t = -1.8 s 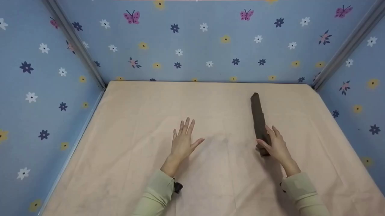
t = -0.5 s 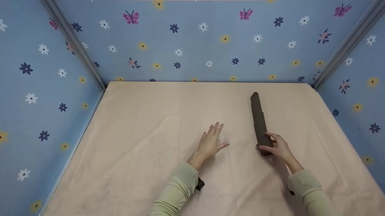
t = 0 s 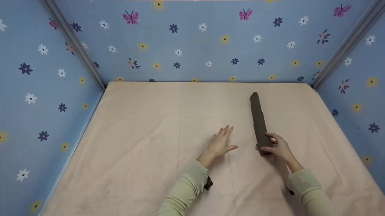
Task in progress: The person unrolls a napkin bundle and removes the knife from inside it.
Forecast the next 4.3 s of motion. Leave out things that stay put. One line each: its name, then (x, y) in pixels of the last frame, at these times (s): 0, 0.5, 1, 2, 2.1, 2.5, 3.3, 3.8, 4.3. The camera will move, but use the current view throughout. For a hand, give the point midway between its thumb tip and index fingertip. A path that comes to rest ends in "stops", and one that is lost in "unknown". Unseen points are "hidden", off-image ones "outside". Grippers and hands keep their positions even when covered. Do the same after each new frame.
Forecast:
left hand: (231, 134) (239, 135) (246, 138) (257, 142) (258, 142) (260, 143) (263, 143) (268, 143) (271, 145)
right hand: (259, 137) (259, 137) (262, 135) (273, 135) (274, 134) (280, 134) (280, 135) (272, 139) (268, 143)

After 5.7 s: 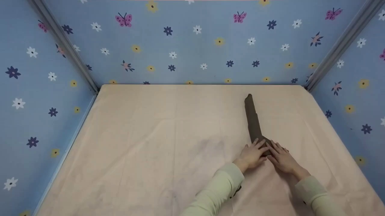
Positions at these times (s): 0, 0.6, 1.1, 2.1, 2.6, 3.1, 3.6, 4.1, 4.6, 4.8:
dark brown napkin bundle: (254, 125) (253, 126) (252, 127) (250, 128) (248, 129) (247, 128) stops
left hand: (264, 150) (260, 149) (258, 148) (252, 148) (249, 147) (248, 148) (252, 147) (257, 144) stops
right hand: (263, 147) (263, 148) (263, 148) (262, 147) (262, 148) (262, 147) (261, 144) (260, 140) (258, 142) (258, 142)

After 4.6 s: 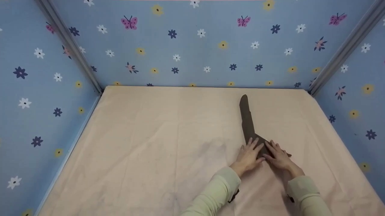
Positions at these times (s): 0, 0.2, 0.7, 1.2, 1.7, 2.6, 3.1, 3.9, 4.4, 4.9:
left hand: (260, 148) (260, 149) (258, 149) (257, 150) (254, 150) (251, 150) stops

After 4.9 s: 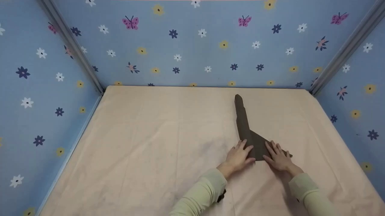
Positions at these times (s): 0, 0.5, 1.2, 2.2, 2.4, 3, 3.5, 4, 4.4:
left hand: (249, 149) (252, 145) (253, 142) unknown

